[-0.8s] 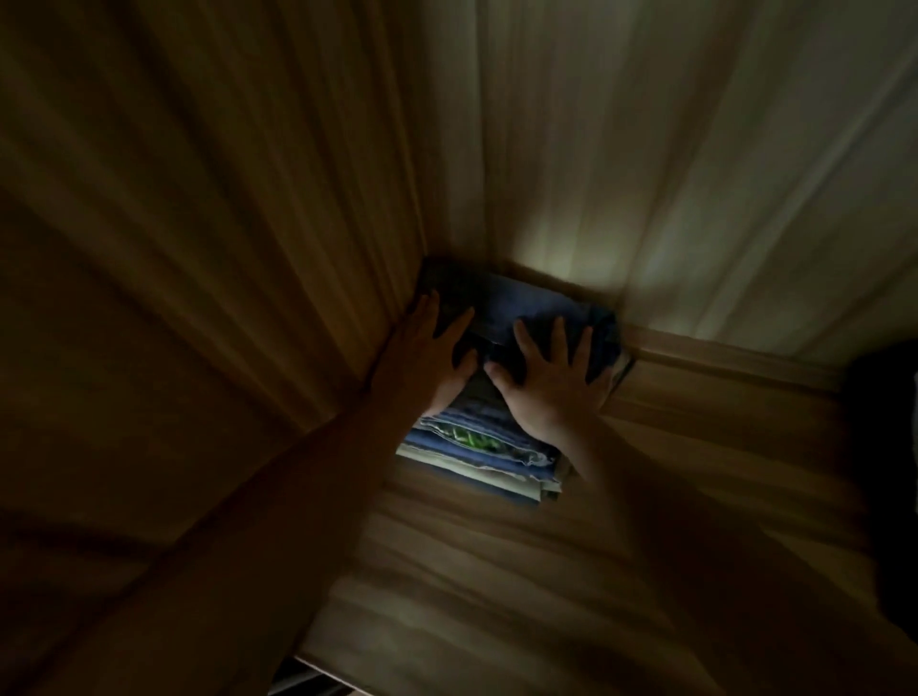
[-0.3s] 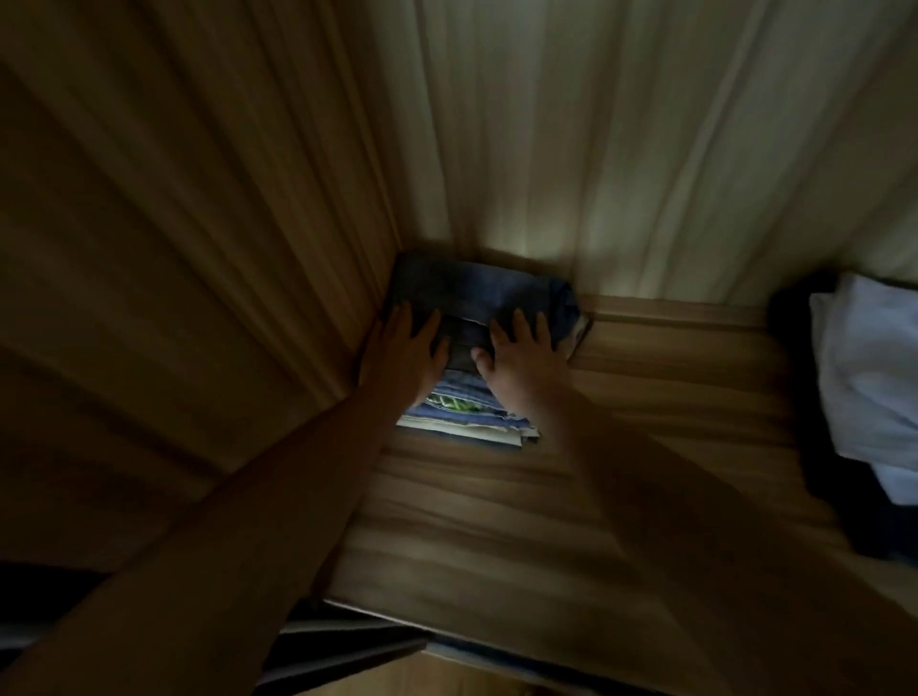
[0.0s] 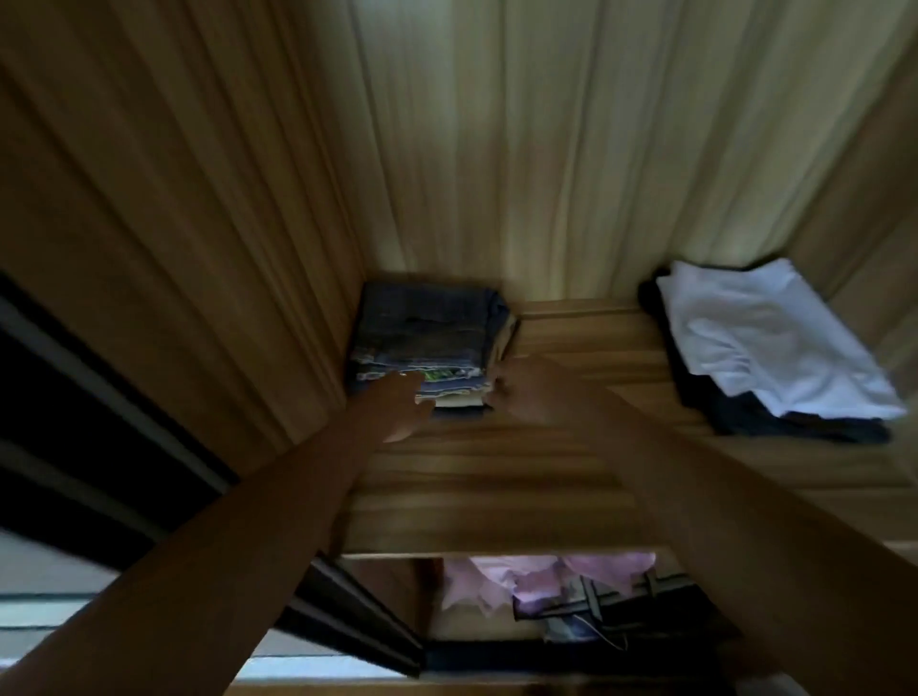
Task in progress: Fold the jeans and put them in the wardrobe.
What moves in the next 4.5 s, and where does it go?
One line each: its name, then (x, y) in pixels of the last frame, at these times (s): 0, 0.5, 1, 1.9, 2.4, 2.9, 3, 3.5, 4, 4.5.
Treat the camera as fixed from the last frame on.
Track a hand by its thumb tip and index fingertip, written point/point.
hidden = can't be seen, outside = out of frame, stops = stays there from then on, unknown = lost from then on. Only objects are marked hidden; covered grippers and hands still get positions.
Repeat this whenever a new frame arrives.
white and taupe sliding wardrobe door: (36, 574) (36, 574) (36, 574) outside outside (395, 98) (473, 102) (817, 64) outside outside
left hand: (431, 402)/(416, 378) (363, 657)/outside outside unknown
right hand: (485, 393)/(497, 391) outside/(576, 660) outside outside (626, 178)/(655, 243) (915, 502)/outside outside outside outside outside

